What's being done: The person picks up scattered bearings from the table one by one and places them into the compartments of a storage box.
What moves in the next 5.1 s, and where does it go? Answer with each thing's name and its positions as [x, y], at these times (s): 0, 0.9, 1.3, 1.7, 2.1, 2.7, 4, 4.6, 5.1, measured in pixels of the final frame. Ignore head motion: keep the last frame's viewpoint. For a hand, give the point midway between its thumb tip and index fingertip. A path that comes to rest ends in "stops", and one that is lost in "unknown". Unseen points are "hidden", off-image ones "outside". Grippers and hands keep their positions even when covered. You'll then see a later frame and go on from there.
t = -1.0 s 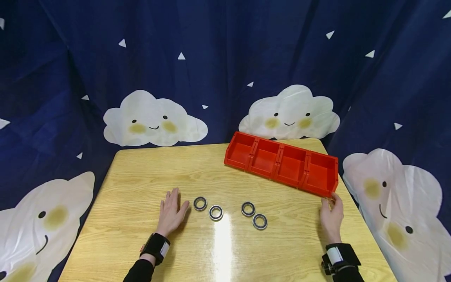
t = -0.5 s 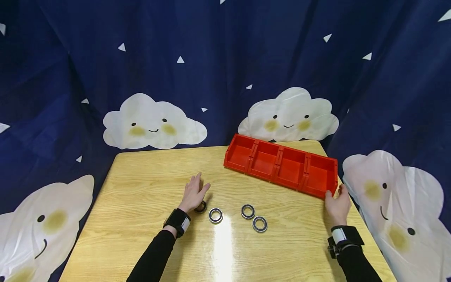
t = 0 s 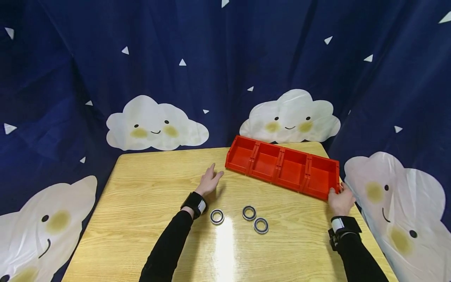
red four-compartment storage box: [281, 167] [281, 167] [281, 167] [273, 167] [261, 167] [246, 169] [234, 173] stops
left hand: [220, 168] [231, 158] [232, 157] [224, 160] [211, 162] [194, 167] [182, 177] [180, 180] [180, 181]
right hand: [339, 186] [340, 189] [339, 189] [332, 184] [321, 180] [304, 176] [293, 176] [292, 177] [294, 181]

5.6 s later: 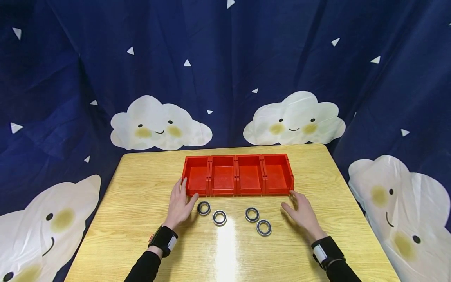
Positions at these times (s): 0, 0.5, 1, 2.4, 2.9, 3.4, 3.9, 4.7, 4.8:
metal ring bearing: [264, 228] [264, 228] [264, 228] [264, 228] [266, 228] [270, 219] [275, 208] [281, 190] [282, 189]
left hand: [193, 186] [199, 189] [206, 196] [217, 204] stops
right hand: [289, 196] [278, 210] [271, 222] [264, 227] [266, 227] [270, 218] [275, 208] [281, 191] [281, 189]

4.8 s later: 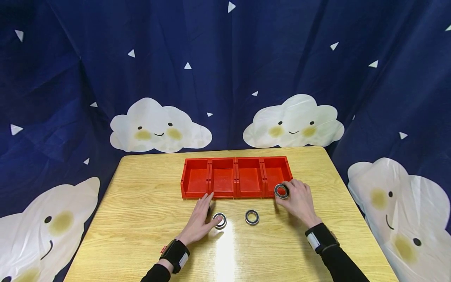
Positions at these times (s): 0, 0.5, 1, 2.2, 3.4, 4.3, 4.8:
metal ring bearing: [282, 191] [282, 184] [281, 181] [275, 180] stops
left hand: [219, 205] [220, 205] [220, 206] [221, 206] [231, 211] [229, 210] [223, 206]
right hand: [281, 191] [282, 184] [282, 180] [276, 181] [276, 180] stops

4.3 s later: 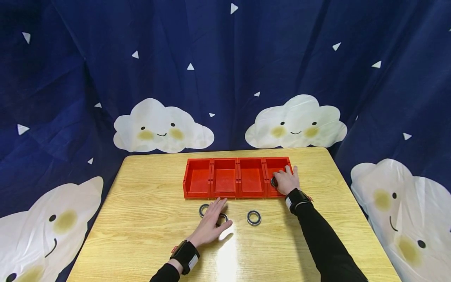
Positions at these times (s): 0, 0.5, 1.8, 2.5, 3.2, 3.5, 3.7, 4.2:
left hand: [231, 210] [225, 206] [218, 204] [219, 205] unknown
right hand: [278, 180] [277, 177] [258, 214] [255, 219] stops

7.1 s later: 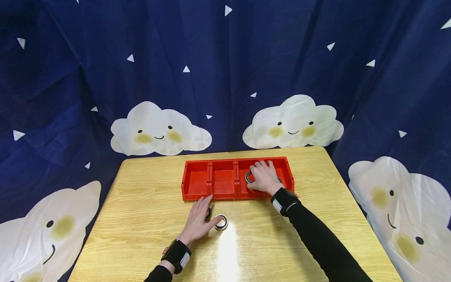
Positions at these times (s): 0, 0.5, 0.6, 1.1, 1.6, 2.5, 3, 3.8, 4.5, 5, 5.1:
right hand: [252, 180] [251, 176] [251, 177] [251, 179] [253, 180] [256, 182] [254, 181] [255, 174] [266, 190] [271, 202] [272, 202]

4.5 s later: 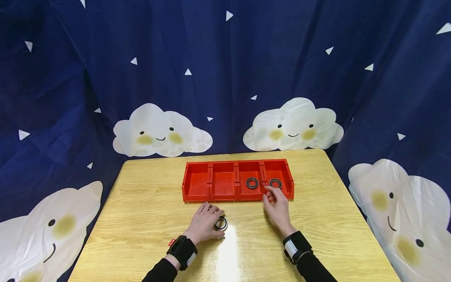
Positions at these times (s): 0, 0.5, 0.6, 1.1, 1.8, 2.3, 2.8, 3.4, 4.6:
metal ring bearing: [221, 223] [220, 224] [221, 223] [220, 223] [220, 223] [222, 223] [223, 221] [221, 215] [221, 194]
left hand: [226, 223] [225, 225] [225, 225] [224, 225] [224, 225] [225, 223] [225, 222] [224, 217] [224, 196]
right hand: [265, 192] [271, 203] [272, 204] [273, 206] stops

